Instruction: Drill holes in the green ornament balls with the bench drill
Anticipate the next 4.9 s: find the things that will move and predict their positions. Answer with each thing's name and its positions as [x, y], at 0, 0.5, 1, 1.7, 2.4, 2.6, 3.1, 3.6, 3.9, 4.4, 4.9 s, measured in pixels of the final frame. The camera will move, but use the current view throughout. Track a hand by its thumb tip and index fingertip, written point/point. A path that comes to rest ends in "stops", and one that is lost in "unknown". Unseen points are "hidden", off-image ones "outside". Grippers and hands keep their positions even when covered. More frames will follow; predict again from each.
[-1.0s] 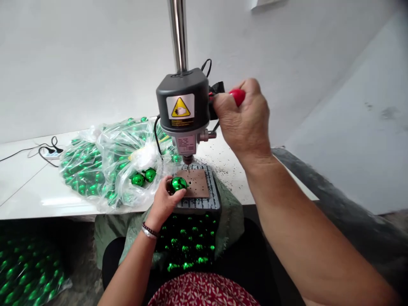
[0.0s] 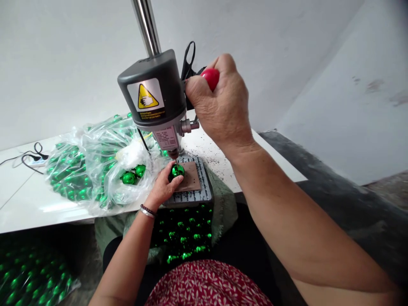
drill feed lever with red knob: [210, 79] [210, 78] [211, 79] [219, 120] [215, 152] [216, 151] [212, 78] [213, 77] [214, 76] [214, 77] [206, 67]
green ornament ball: [140, 170] [140, 170] [140, 170] [140, 170] [140, 170] [140, 170] [140, 170] [140, 170] [145, 171] [147, 187] [168, 179]
left hand: [180, 176]/[176, 161] [180, 175]/[175, 163] [185, 179]/[180, 164] [186, 180]/[182, 167] [186, 180]/[182, 166] [186, 180]/[181, 165] [184, 189]/[181, 172] [134, 179]/[142, 175] [142, 177]/[146, 169] [145, 189]/[147, 170] [174, 182]/[169, 171]
right hand: [191, 76]/[208, 82] [192, 74]/[211, 83] [191, 77]/[211, 84] [203, 119]/[211, 124] [201, 142]/[206, 145] [200, 149]/[206, 150] [195, 80]/[205, 85] [197, 78]/[205, 85] [197, 81]/[205, 85] [196, 81]/[205, 83] [189, 70]/[205, 73]

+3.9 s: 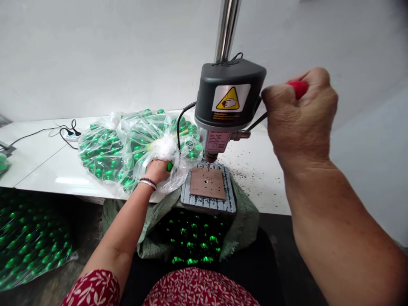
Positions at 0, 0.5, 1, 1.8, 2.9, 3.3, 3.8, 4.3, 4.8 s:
drill feed lever with red knob: [297, 88] [297, 90] [287, 77] [279, 77] [297, 136] [289, 153] [275, 170] [297, 105] [298, 102]
green ornament ball: [168, 167] [179, 182] [195, 180] [203, 176] [208, 177] [208, 177] [207, 178] [204, 179] hidden
left hand: [165, 172]/[169, 165] [180, 184]/[180, 166] [201, 184]/[196, 172] [206, 184]/[204, 169] [212, 185]/[209, 171] [212, 186]/[209, 171] [212, 186]/[210, 172] [211, 188]/[208, 175] [163, 175]/[167, 172]
right hand: [271, 90]/[283, 96] [270, 90]/[285, 94] [263, 78]/[287, 84] [265, 70]/[268, 74] [278, 133]/[278, 138] [269, 146]/[268, 150] [257, 159]/[260, 161] [271, 107]/[274, 112] [275, 98]/[273, 102]

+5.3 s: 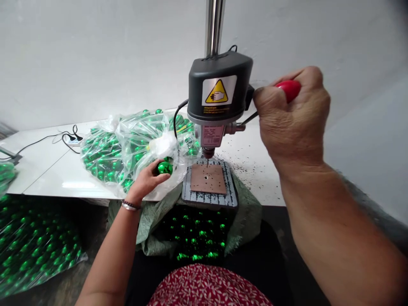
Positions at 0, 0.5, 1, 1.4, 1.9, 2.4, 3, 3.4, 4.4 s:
drill feed lever with red knob: [288, 90] [273, 90] [267, 89] [264, 88] [265, 86] [263, 84] [276, 101] [288, 120] [284, 155]
green ornament ball: [164, 167] [197, 182] [199, 174] [204, 172] [204, 169] [205, 171] stops
left hand: [169, 175]/[167, 163] [202, 189]/[198, 173] [203, 181]/[197, 169] [207, 181]/[203, 167] [207, 175]/[206, 168] unknown
right hand: [263, 88]/[266, 92] [259, 88]/[272, 92] [256, 90]/[276, 92] [257, 89]/[276, 91] [263, 86]/[280, 89] [264, 86]/[283, 89] [260, 98]/[274, 101] [265, 108]/[271, 120] [255, 144]/[261, 147]

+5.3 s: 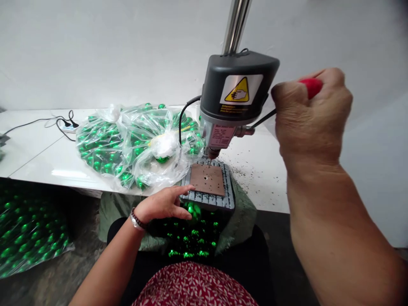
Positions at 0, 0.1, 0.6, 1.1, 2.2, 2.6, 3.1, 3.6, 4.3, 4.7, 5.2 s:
drill feed lever with red knob: [310, 87] [312, 87] [313, 88] [308, 86] hidden hidden [300, 73] stops
green ornament ball: [193, 210] [184, 236] hidden hidden hidden hidden hidden hidden hidden hidden hidden
green ornament ball: [162, 158] [162, 158] [165, 158] [173, 160] [238, 246] [234, 247] [230, 234] [211, 205] [204, 171] [205, 168] [206, 168]
left hand: [191, 216]/[194, 189] [181, 197]/[183, 186] [167, 153]/[166, 150] [167, 159]/[166, 154] [213, 228]/[223, 226] [230, 261]/[237, 243] [230, 240]/[228, 218] [211, 202]/[211, 193] [206, 179]/[203, 162] [206, 175]/[202, 160] [209, 169]/[205, 163]
right hand: [285, 78]/[285, 94] [287, 80]/[286, 92] [286, 84]/[287, 93] [278, 84]/[291, 90] unknown

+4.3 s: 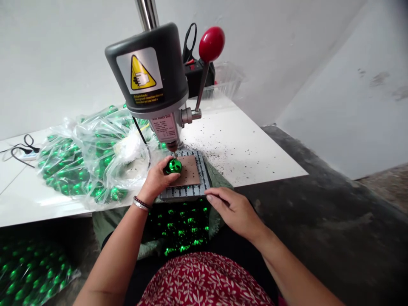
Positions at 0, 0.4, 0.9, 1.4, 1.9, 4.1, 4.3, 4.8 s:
drill feed lever with red knob: [212, 44] [212, 44] [212, 44] [212, 44] [212, 44] [220, 60] [227, 90] [228, 124]
left hand: [178, 173]/[174, 157] [177, 170]/[173, 155] [177, 163]/[176, 157] [182, 173]/[177, 158] [183, 172]/[180, 159] [185, 175]/[180, 158] stops
right hand: [209, 195]/[202, 193] [181, 166]/[176, 159] [180, 163]/[179, 162] [186, 169]/[180, 167] [188, 168]/[177, 158] [202, 39]/[206, 78] [205, 71]/[211, 97] [207, 113]/[211, 122]

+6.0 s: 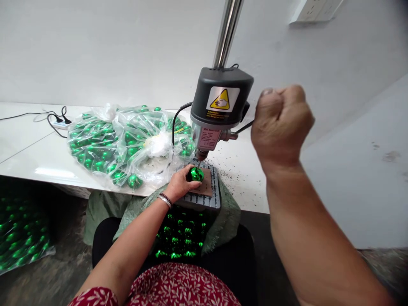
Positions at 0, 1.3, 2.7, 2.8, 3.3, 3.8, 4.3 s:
drill feed lever with red knob: [278, 104] [280, 98] [281, 98] [281, 98] [281, 97] [278, 97] [278, 95]
green ornament ball: hidden hidden [176, 174] [178, 174] [182, 172] [186, 170] [190, 170]
clear plastic bag of green balls: [129, 147] [132, 138] [131, 145] stops
left hand: [200, 184]/[197, 170] [146, 146]/[141, 130] [169, 163]/[174, 161] [172, 165]/[174, 163] [176, 164]/[183, 167] [192, 171]/[184, 161] [196, 176]/[190, 166]
right hand: [268, 92]/[262, 111] [266, 83]/[261, 99] [273, 79]/[264, 98] [273, 80]/[264, 98] [270, 81]/[266, 98] [271, 82]/[267, 98] [264, 82]/[270, 98]

